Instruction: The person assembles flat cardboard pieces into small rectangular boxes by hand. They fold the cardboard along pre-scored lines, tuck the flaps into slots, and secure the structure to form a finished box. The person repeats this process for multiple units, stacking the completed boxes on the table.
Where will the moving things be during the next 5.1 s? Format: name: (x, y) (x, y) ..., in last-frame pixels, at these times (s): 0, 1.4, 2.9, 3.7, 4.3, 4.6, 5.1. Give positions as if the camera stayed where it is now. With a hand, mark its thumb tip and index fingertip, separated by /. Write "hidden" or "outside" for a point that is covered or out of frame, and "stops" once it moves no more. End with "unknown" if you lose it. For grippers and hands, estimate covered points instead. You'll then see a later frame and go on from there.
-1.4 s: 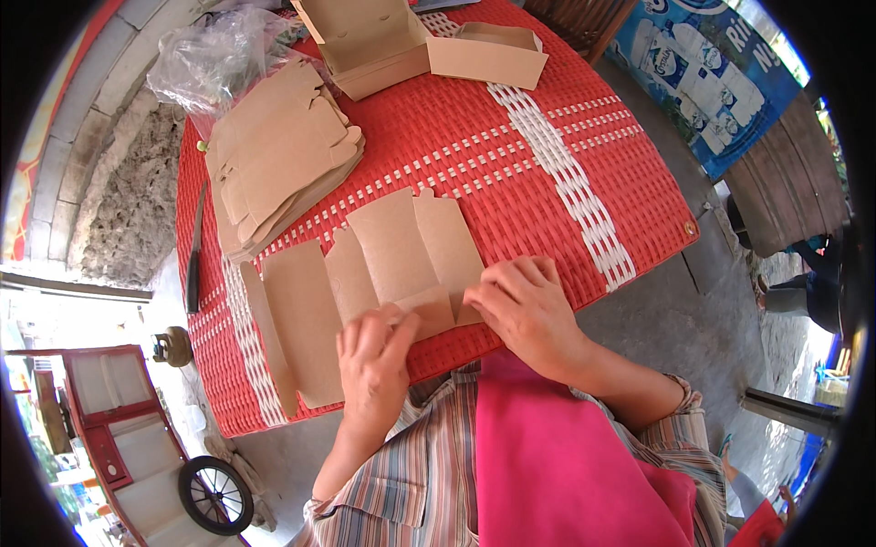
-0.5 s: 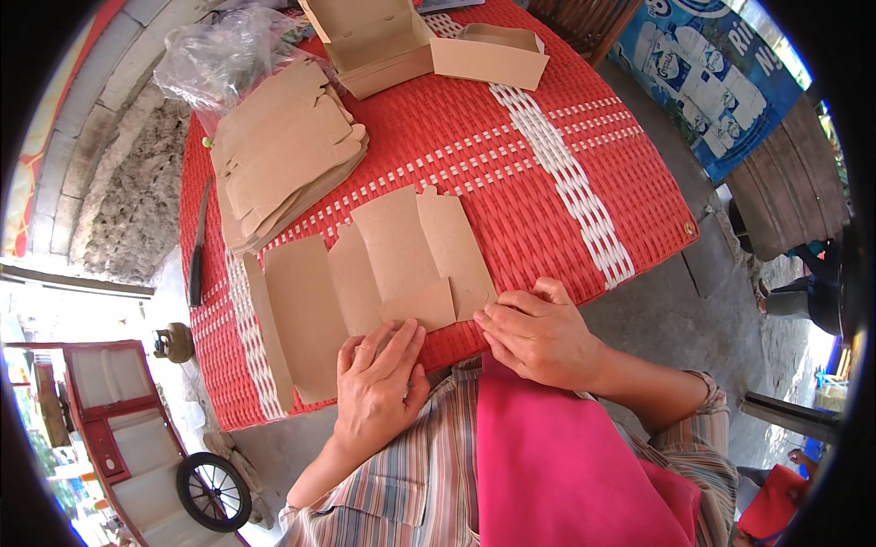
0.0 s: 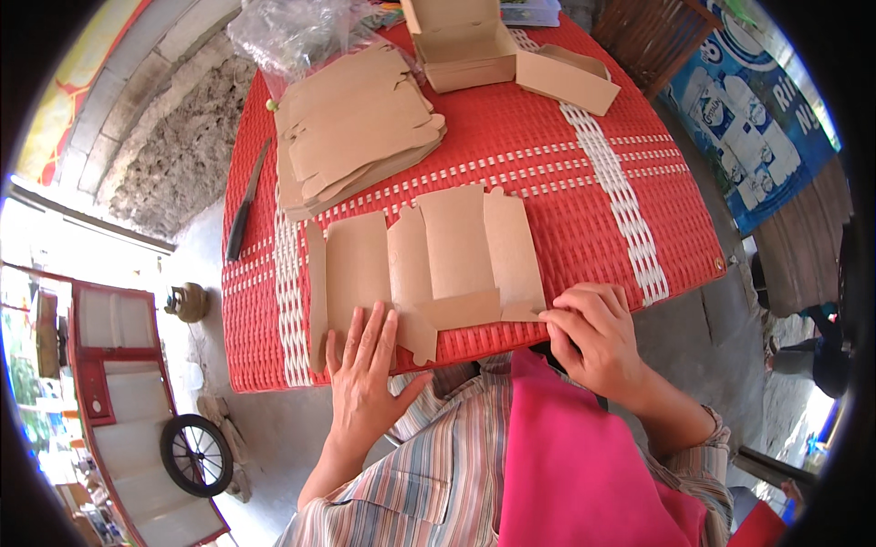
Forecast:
brown cardboard box blank: (418, 273) (442, 276) (438, 269) stops
left hand: (419, 372)/(400, 316) (402, 341)/(388, 321) (377, 354)/(357, 310) (360, 355)/(346, 314) (366, 378)/(351, 360) (365, 345)/(343, 340) (362, 339)/(335, 322)
right hand: (551, 332)/(546, 320) (460, 336)/(450, 319) (428, 375)/(391, 347) (448, 368)/(437, 350) (452, 364)/(436, 346) (454, 365)/(438, 346) (411, 374)/(387, 349)

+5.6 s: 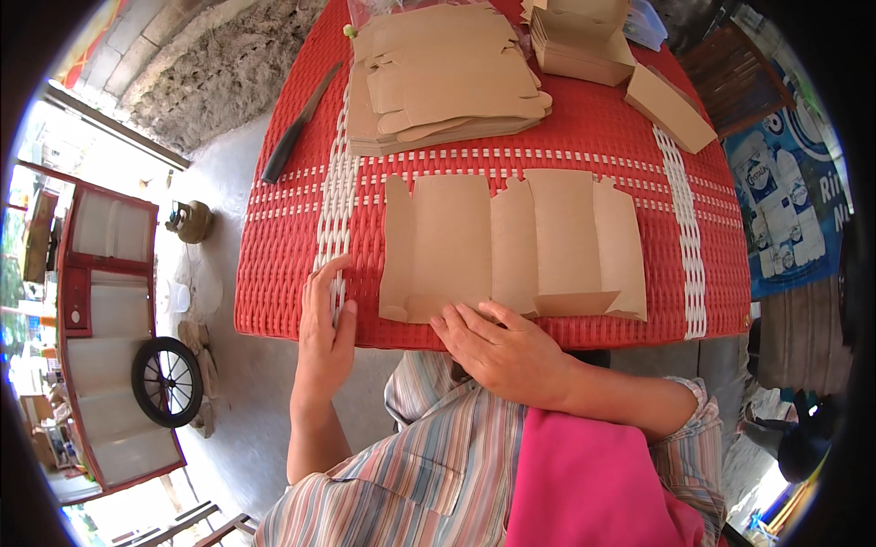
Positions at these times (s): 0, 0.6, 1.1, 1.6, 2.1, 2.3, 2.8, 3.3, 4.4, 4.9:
brown cardboard box blank: (512, 248) (568, 252) (538, 300) (575, 296) (490, 271) (483, 274) (478, 269) (480, 272) (477, 270) (484, 267)
left hand: (354, 309)/(348, 259) (482, 341)/(477, 337) (485, 370)/(475, 365) (547, 345)/(582, 312) (511, 347)/(535, 308) (524, 349)/(539, 324) (531, 315)/(551, 296) (535, 361)/(569, 322) (518, 356)/(536, 318) (466, 365)/(479, 311)
right hand: (464, 353)/(442, 319) (522, 372)/(500, 340) (617, 347)/(621, 351) (668, 303)/(671, 287) (599, 349)/(597, 319) (599, 346)/(604, 325) (597, 297)/(606, 288) (604, 341)/(593, 319) (578, 346)/(564, 321) (581, 334)/(575, 311)

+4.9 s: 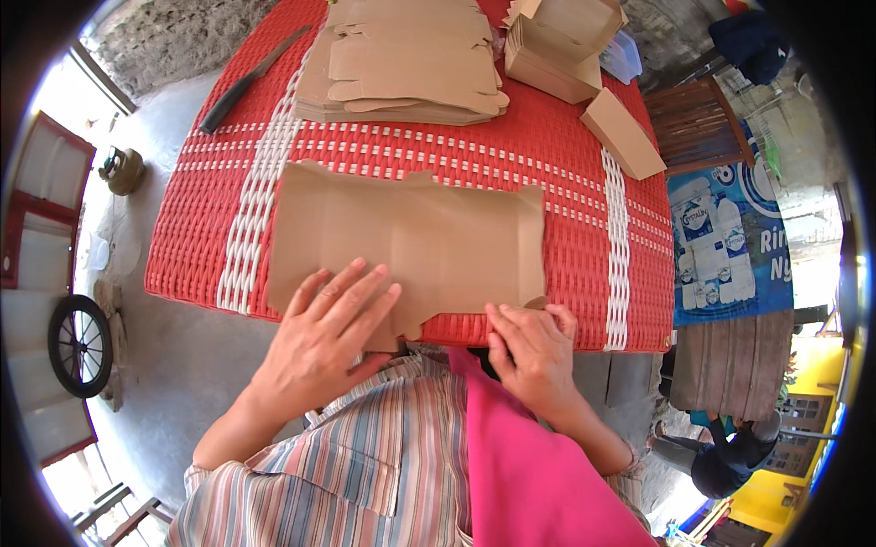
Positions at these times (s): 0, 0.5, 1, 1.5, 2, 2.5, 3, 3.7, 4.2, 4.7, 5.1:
brown cardboard box blank: (405, 253) (430, 254) (427, 246) (433, 245) (434, 247) (431, 244) (430, 245) (411, 226) (412, 228) (421, 225) (421, 224)
left hand: (377, 354)/(395, 298) (381, 347)/(396, 312) (383, 300)/(372, 288) (398, 311)/(405, 285) (407, 357)/(417, 301) (353, 343)/(357, 295) (337, 335)/(328, 309) (316, 312)/(321, 289) (310, 304)/(315, 282) (302, 303)/(315, 264) (282, 300)/(295, 264)
right hand: (498, 334)/(495, 310) (446, 347)/(442, 311) (453, 306)/(440, 274) (457, 322)/(444, 301) (452, 342)/(436, 307) (458, 331)/(446, 310) (448, 344)/(435, 321) (377, 341)/(342, 300) (371, 340)/(340, 301) (386, 342)/(361, 312) (574, 254)/(571, 228)

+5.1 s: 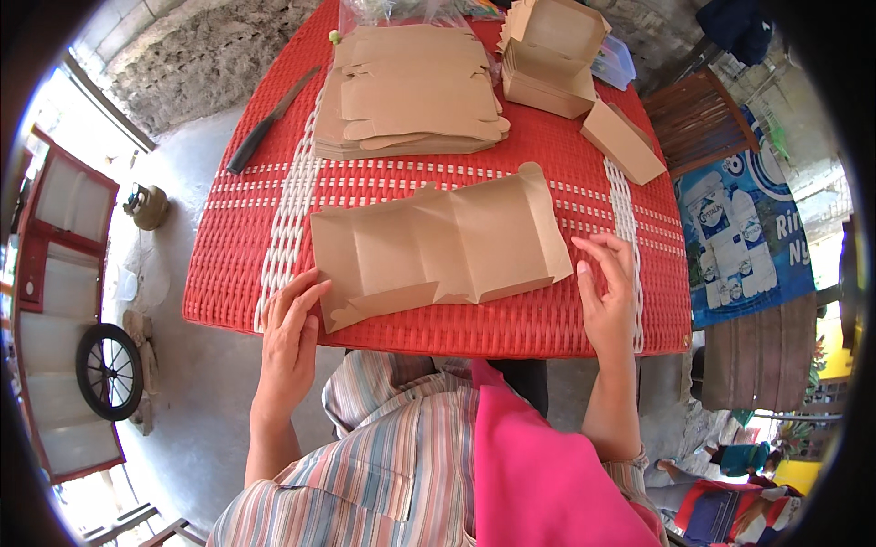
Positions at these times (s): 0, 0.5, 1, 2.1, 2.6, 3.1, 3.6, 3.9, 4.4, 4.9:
brown cardboard box blank: (441, 249) (455, 243) (476, 249) (449, 201) (413, 181) (317, 292) (327, 270) (349, 256) (398, 243) (399, 243)
left hand: (317, 322)/(328, 289) (383, 352)/(396, 337) (437, 376)/(434, 329) (439, 328)/(437, 287) (457, 312)/(458, 301) (436, 296)/(438, 272) (385, 306)/(391, 277) (404, 312)/(419, 299) (454, 316)/(456, 307) (466, 326)/(458, 331)
right hand: (584, 265)/(579, 241) (517, 321)/(511, 292) (486, 331)/(501, 329) (507, 298)/(499, 258) (502, 305)/(504, 259) (459, 331)/(455, 303) (442, 350)/(437, 304) (453, 384)/(449, 345) (472, 364)/(496, 362) (473, 352)/(498, 356)

